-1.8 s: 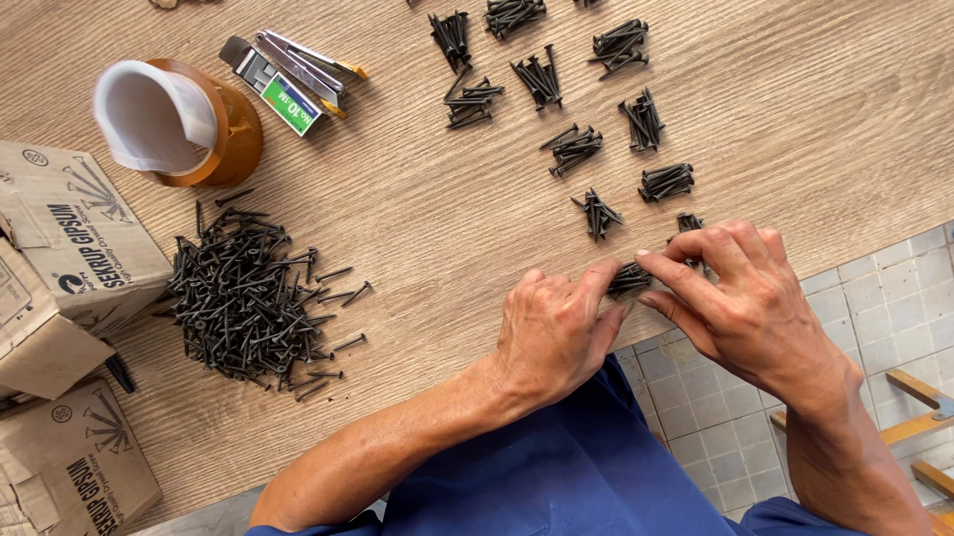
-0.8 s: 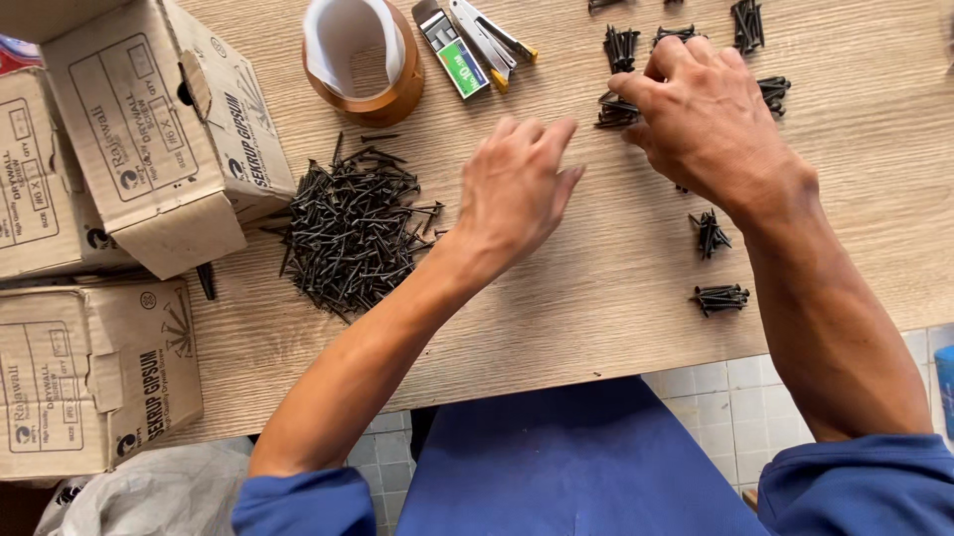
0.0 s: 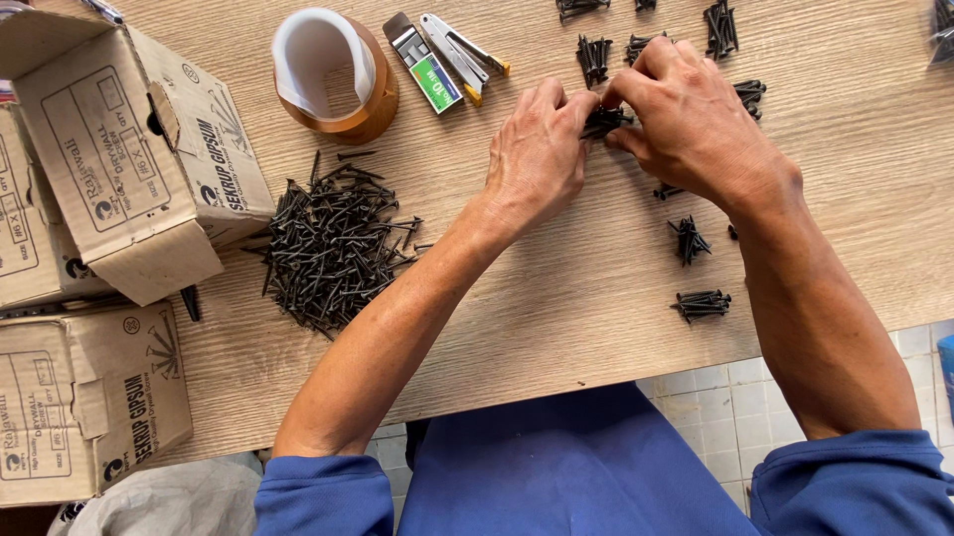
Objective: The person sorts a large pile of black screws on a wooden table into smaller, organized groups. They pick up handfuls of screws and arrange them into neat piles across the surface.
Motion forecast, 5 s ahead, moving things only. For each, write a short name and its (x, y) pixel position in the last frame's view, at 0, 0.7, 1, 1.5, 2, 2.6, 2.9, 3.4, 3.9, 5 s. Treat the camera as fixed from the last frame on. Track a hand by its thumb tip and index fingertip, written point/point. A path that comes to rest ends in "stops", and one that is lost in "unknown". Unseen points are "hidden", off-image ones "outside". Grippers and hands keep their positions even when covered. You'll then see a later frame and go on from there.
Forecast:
small bunch of black screws: hidden hidden hidden hidden (438, 260) (427, 262) (436, 263) (482, 259) (483, 262) (522, 258)
left hand: (575, 141)/(596, 104) (577, 141)/(596, 106) (579, 142)/(597, 104) (568, 143)/(582, 87) (403, 319)/(406, 301) (433, 306)/(397, 266) (448, 312)/(424, 278) (451, 300)/(433, 261) (468, 297)/(453, 267) (375, 354)/(392, 339)
right hand: (612, 141)/(614, 96) (611, 140)/(617, 99) (614, 140)/(617, 98) (606, 153)/(612, 97) (460, 267)/(454, 258) (454, 273)/(443, 251) (442, 273)/(442, 256) (503, 266)/(496, 244) (496, 262)/(493, 251) (460, 304)/(444, 307)

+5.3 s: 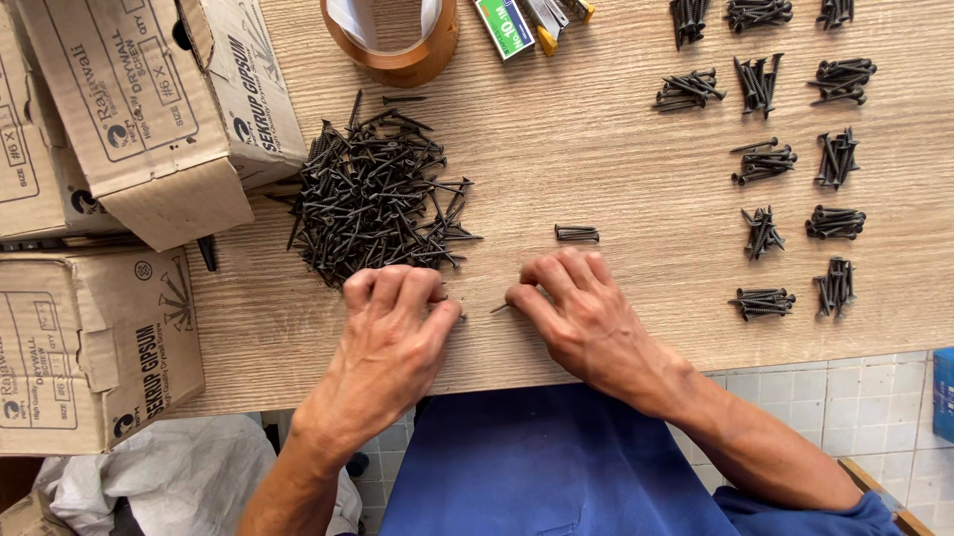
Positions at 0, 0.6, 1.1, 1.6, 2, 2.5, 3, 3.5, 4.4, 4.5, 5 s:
small bunch of black screws: (577, 234) (577, 234) (580, 237) (573, 244) (569, 246) (556, 247) stops
left hand: (426, 320)/(442, 316) (549, 278)/(567, 263) (454, 278)/(463, 265) (552, 257)/(561, 244) (538, 264)/(543, 242) (396, 349)/(393, 312) (422, 323)/(440, 322) (398, 331)/(407, 325) (472, 326)/(476, 321) stops
right hand: (527, 289)/(514, 292) (578, 292)/(574, 290) (592, 252)/(590, 241) (581, 259)/(568, 244) (580, 260)/(570, 241) (480, 304)/(463, 293) (487, 317)/(469, 308) (494, 300)/(473, 299) (504, 304)/(470, 289) (502, 307)/(471, 285) (458, 255)/(460, 256)

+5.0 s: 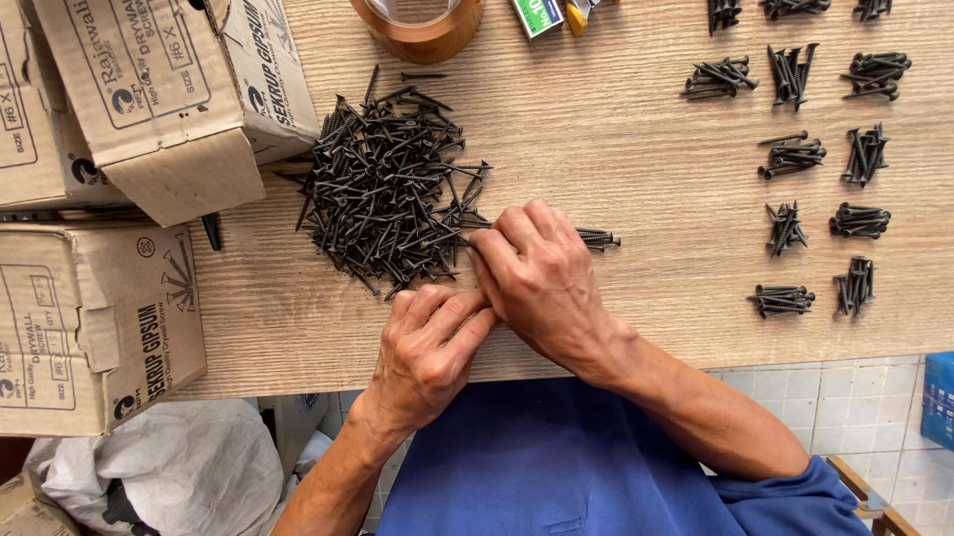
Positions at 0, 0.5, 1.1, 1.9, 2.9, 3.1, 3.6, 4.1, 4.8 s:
small bunch of black screws: (598, 238) (598, 238) (599, 236) (622, 248) (725, 156) (726, 158) (723, 155) (714, 153) (714, 153)
left hand: (488, 314)/(492, 317) (499, 309)/(508, 307) (553, 299)/(559, 295) (598, 239)/(596, 234) (691, 140)/(763, 106) (689, 140)/(769, 105) (688, 139)/(756, 103) (557, 133)/(552, 112) (436, 243)/(430, 231)
right hand: (475, 242)/(477, 243) (537, 275)/(537, 270) (612, 243)/(607, 236) (614, 262)/(613, 239) (692, 184)/(728, 158) (691, 185)/(734, 155) (696, 183)/(737, 155) (558, 237)/(570, 216) (526, 228)/(519, 217)

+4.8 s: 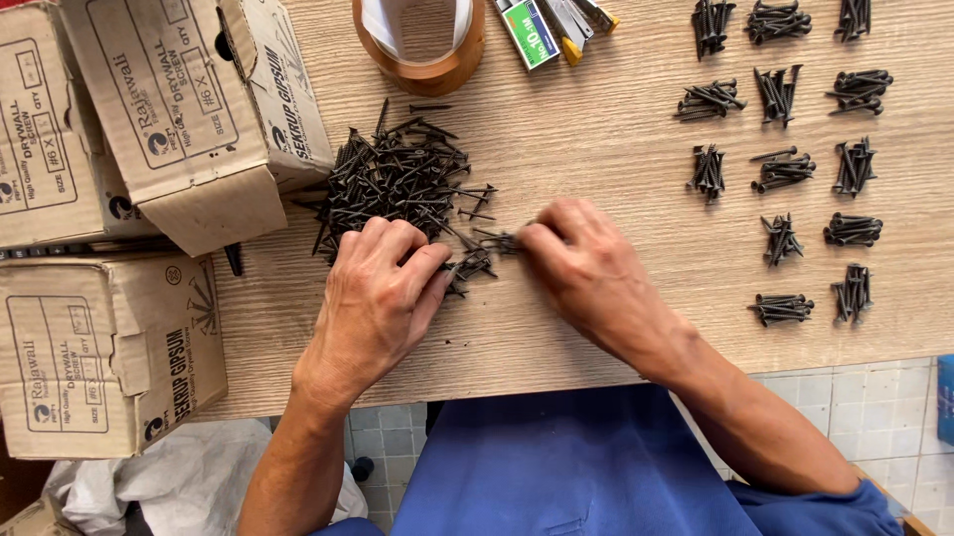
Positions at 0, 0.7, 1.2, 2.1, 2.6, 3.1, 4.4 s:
small bunch of black screws: (501, 243) (556, 252) (561, 252) (569, 274) (577, 274) (584, 271) (592, 288)
left hand: (447, 265)/(442, 255) (496, 243)/(525, 243) (512, 242)/(506, 249) (558, 257)/(561, 266) (565, 259)/(589, 239) (567, 279)/(579, 266) (498, 272)/(486, 236)
right hand: (533, 249)/(525, 238) (582, 259)/(574, 241) (590, 261)/(593, 255) (582, 284)/(586, 283) (587, 281)/(586, 260) (593, 238)/(570, 233) (582, 258)/(570, 248)

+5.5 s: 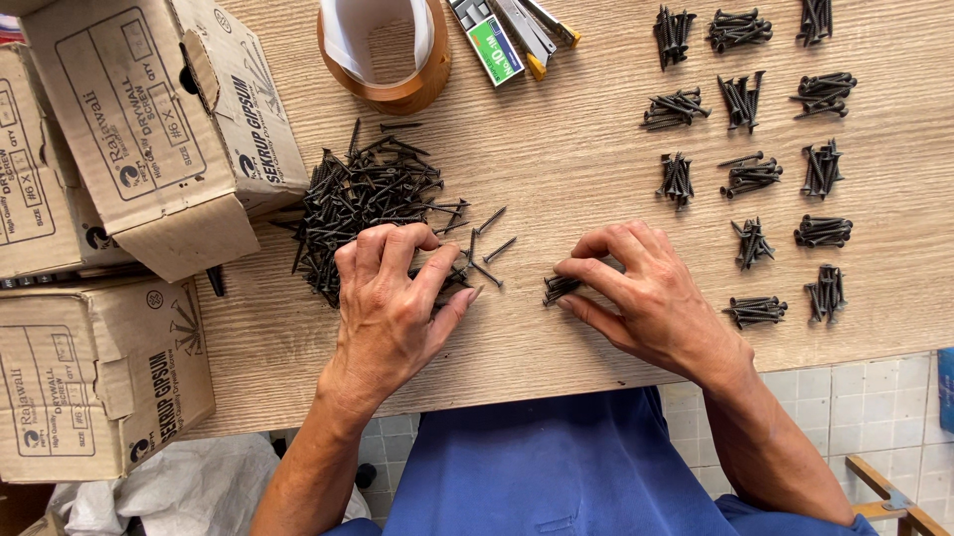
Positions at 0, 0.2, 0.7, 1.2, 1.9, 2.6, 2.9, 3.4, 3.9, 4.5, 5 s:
small bunch of black screws: (562, 287) (552, 293) (552, 293) (552, 293) (552, 293) (552, 293) (552, 293) (552, 293) (566, 288) (669, 257) (691, 250)
left hand: (468, 289)/(451, 252) (472, 285)/(453, 256) (468, 274)/(473, 252) (491, 283)/(503, 254) (485, 289)/(506, 260) (497, 284)/(515, 258) (492, 281)/(514, 251) (504, 283)/(514, 261) (556, 291)/(543, 274) (617, 295)/(621, 271) (645, 295)/(660, 273)
right hand: (563, 297)/(562, 268) (542, 282)/(539, 261) (514, 251)/(508, 248) (537, 231)/(536, 228) (541, 255)/(519, 244) (552, 250)/(528, 239) (528, 264)/(526, 238) (559, 246)/(555, 245) (573, 295)/(564, 273) (671, 270)/(673, 243) (695, 259)/(689, 230)

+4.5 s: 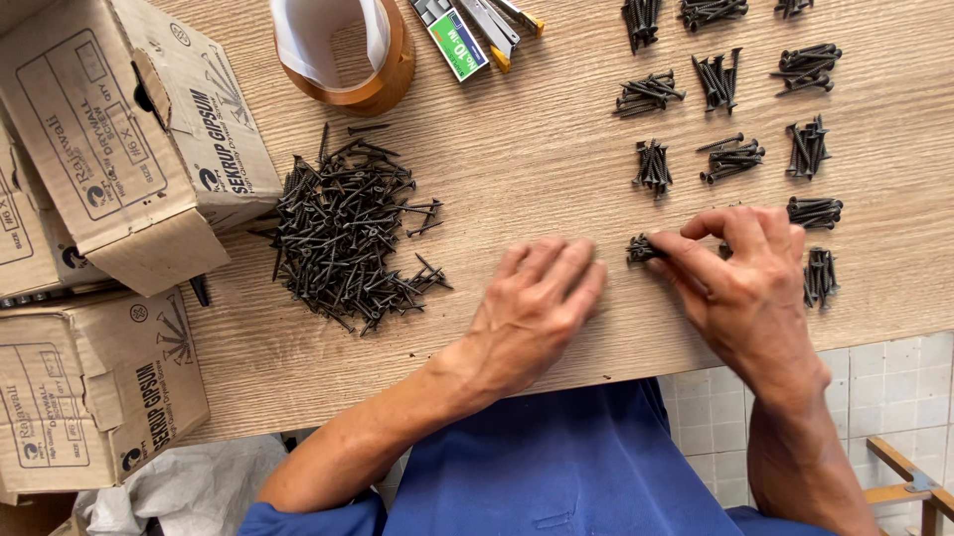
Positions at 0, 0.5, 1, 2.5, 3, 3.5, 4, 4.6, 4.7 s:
small bunch of black screws: (644, 249) (665, 240) (658, 245) stops
left hand: (594, 289)/(597, 264) (624, 288)/(637, 264) (617, 304)/(615, 272) (395, 262)/(393, 242) (415, 282)/(408, 272) (424, 286)/(412, 275) (427, 287)/(413, 272) stops
right hand: (652, 260)/(653, 233) (676, 249)/(667, 219) (649, 255)/(654, 223) (527, 268)/(516, 250) (432, 270)/(427, 264) (437, 266)/(448, 269) (546, 286)/(550, 287) (522, 271)/(519, 246) (522, 267)/(519, 248)

